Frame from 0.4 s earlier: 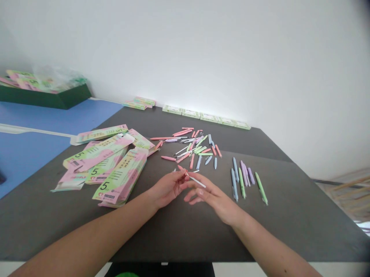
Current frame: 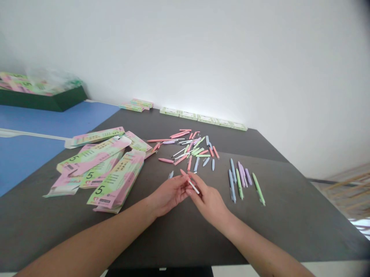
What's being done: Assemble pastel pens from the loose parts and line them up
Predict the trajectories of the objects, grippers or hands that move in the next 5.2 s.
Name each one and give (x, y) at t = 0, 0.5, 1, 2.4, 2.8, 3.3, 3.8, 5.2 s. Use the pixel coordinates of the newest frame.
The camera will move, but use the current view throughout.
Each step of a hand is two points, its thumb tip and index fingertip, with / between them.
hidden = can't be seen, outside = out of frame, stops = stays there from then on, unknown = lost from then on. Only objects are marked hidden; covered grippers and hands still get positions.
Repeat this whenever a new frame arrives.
pink pen front barrel: (185, 175) (176, 166) (177, 167) (179, 169) (179, 169) (179, 169) (171, 164) (166, 160)
white ink refill: (194, 187) (184, 176) (186, 178) (189, 182) (189, 181) (190, 183) (183, 175) (175, 166)
left hand: (189, 177)/(192, 179) (179, 168)/(180, 170) (180, 168)/(181, 170) (183, 171)/(185, 174) (182, 171)/(184, 174) (184, 171)/(185, 175) (177, 165)/(179, 169) (170, 160)/(171, 161)
right hand: (188, 192)/(187, 174) (218, 152)/(214, 151) (202, 163)/(198, 159) (215, 159)/(210, 160) (205, 154)/(200, 152) (183, 163)/(180, 159) (164, 148)/(158, 150) (205, 166)/(203, 167)

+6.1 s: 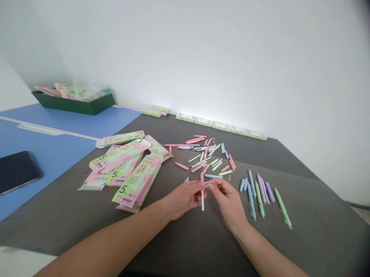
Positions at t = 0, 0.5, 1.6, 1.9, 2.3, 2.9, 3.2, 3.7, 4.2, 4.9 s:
pink pen front barrel: (202, 180) (197, 177) (214, 201) stops
white ink refill: (203, 201) (202, 194) (200, 223) (200, 221) (199, 219) (199, 215) stops
pink and clear clicker part: (208, 182) (207, 182) hidden hidden (218, 188) (225, 190) (220, 183) (212, 184) (211, 183) (218, 183)
left hand: (208, 183)/(207, 191) (203, 179)/(203, 183) (214, 209)/(215, 194) (208, 207)/(211, 198) (213, 194)/(213, 187) (208, 184)/(209, 183) (204, 181)/(206, 180) (205, 182)/(206, 180) (205, 183)/(205, 182) (211, 193)/(211, 190)
right hand: (209, 185)/(207, 186) (213, 183)/(211, 184) (233, 177)/(233, 178) (225, 179)/(227, 185) (218, 188)/(220, 193) (223, 180)/(219, 182) (225, 184)/(224, 178) (220, 186)/(220, 182) (219, 188)/(216, 184) (224, 187)/(223, 183)

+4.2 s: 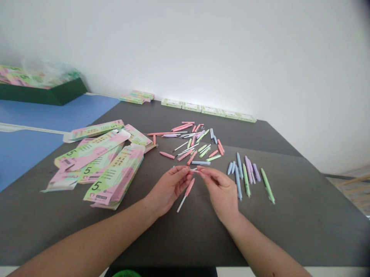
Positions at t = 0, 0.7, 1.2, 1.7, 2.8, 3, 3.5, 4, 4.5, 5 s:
pink pen front barrel: (190, 187) (190, 187) (190, 187) (190, 187) (190, 187) (190, 187) (190, 187) (187, 196) (197, 182) (204, 183)
white ink refill: (181, 204) (181, 204) (181, 204) (181, 204) (181, 204) (181, 204) (181, 204) (182, 208) (194, 172) (194, 175)
pink and clear clicker part: (195, 171) (201, 170) (198, 174) (196, 175) (194, 175) (194, 176) (189, 171) (178, 158) (180, 160) (176, 159)
left hand: (188, 171)/(189, 170) (194, 181)/(194, 178) (185, 167)/(189, 166) (188, 171)/(192, 171) (192, 172)/(193, 174) (194, 174)/(196, 175) (185, 167)/(188, 167) (174, 157)/(176, 157) (176, 158)/(178, 158) (172, 156)/(174, 156)
right hand: (203, 175)/(199, 171) (207, 173)/(206, 169) (205, 178)/(203, 175) (204, 180)/(201, 178) (195, 178)/(193, 177) (194, 179)/(192, 177) (199, 173)/(198, 170) (188, 198)/(188, 197) (198, 179)/(197, 180) (201, 180)/(200, 181)

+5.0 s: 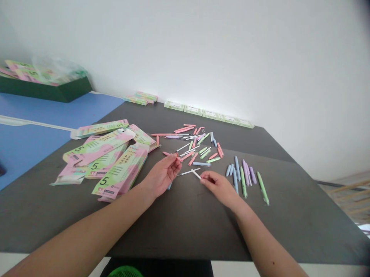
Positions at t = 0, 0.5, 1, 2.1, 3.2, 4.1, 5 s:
white ink refill: (196, 175) (188, 183) stops
pink and clear clicker part: (179, 158) (180, 159) (181, 160) (192, 186) (193, 189) (193, 185) (194, 188)
pink pen upper barrel: (193, 158) (193, 158) (192, 161) (210, 162) (198, 170) (216, 170) (210, 172)
left hand: (176, 156)/(178, 156) (177, 156)/(178, 156) (178, 157)/(180, 156) (196, 181)/(197, 168) (199, 182)/(202, 170) (196, 181)/(198, 171) (199, 182)/(200, 175)
right hand: (202, 180)/(200, 181) (201, 170)/(199, 169) (191, 159)/(191, 161) (208, 161)/(207, 168) (196, 169)/(196, 179) (214, 168)/(212, 177) (223, 144)/(222, 147)

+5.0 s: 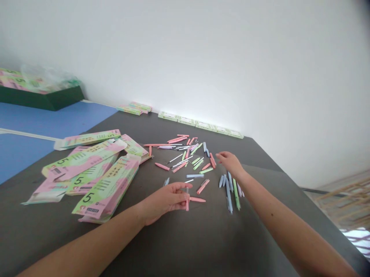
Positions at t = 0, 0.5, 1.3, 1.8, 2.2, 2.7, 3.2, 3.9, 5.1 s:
pink and clear clicker part: (187, 202) (187, 204) (188, 203) (185, 194) (183, 185) (185, 189) (173, 174) (167, 194) (187, 188)
small pink push button: hidden hidden (193, 147) (196, 145) (196, 181) (189, 198) (182, 197) (187, 197) (193, 189)
left hand: (192, 196)/(193, 187) (192, 198)/(194, 189) (191, 197)/(193, 188) (188, 187)/(190, 180) (185, 180)/(187, 173) (187, 185)/(188, 179) (177, 172)/(175, 173) (179, 174)/(179, 176) (189, 189)/(192, 190)
right hand: (216, 155)/(215, 157) (201, 150)/(193, 145) (191, 150)/(192, 149) (195, 144)/(193, 148) (195, 180)/(194, 181) (189, 196)/(188, 196) (181, 204)/(181, 204) (187, 196)/(186, 197) (194, 192)/(193, 191)

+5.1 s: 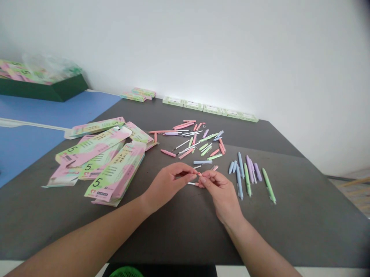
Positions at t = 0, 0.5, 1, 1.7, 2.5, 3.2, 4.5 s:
left hand: (195, 175)/(198, 176) (192, 168)/(195, 169) (192, 171)/(200, 166) (192, 177)/(196, 176) (197, 178)/(198, 180) (191, 169)/(195, 167) (188, 166)/(191, 167)
right hand: (200, 178)/(200, 177) (202, 178)/(200, 177) (205, 176)/(203, 175) (205, 178)/(201, 180) (200, 180)/(197, 177) (202, 180)/(201, 171) (209, 173)/(206, 171)

